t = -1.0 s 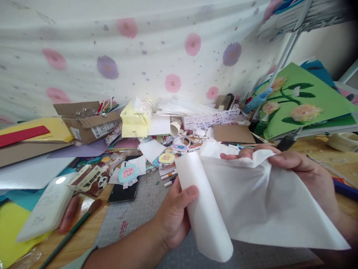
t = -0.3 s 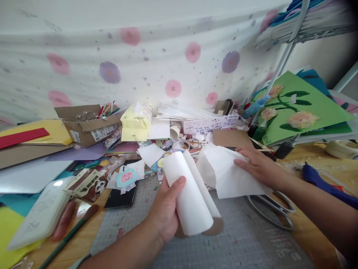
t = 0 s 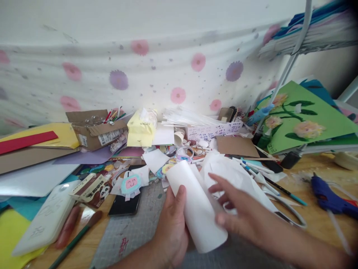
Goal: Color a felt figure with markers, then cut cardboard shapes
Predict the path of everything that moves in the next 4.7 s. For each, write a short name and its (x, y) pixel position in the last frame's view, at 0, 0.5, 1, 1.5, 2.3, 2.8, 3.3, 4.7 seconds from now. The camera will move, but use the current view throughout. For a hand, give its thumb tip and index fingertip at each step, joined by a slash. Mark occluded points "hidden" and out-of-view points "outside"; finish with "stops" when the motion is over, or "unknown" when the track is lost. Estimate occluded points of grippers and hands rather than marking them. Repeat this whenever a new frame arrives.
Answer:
white paper roll: (196, 207) (194, 140) (200, 142) stops
white tissue sheet: (239, 182) (239, 182) (239, 187) (240, 209) (235, 249) (232, 259) (252, 237) (252, 245)
left hand: (184, 184)/(181, 176) (195, 196)/(196, 188) (197, 194)/(197, 191) (197, 191)/(221, 198) (212, 208)/(212, 194) (206, 198)/(208, 190) (215, 208)/(210, 199) (219, 214)/(215, 196)
right hand: (216, 210)/(211, 173) (201, 138)/(199, 135) (228, 169)/(220, 157) (266, 243)/(252, 247) (244, 200)/(222, 197) (228, 210)/(233, 220) unknown

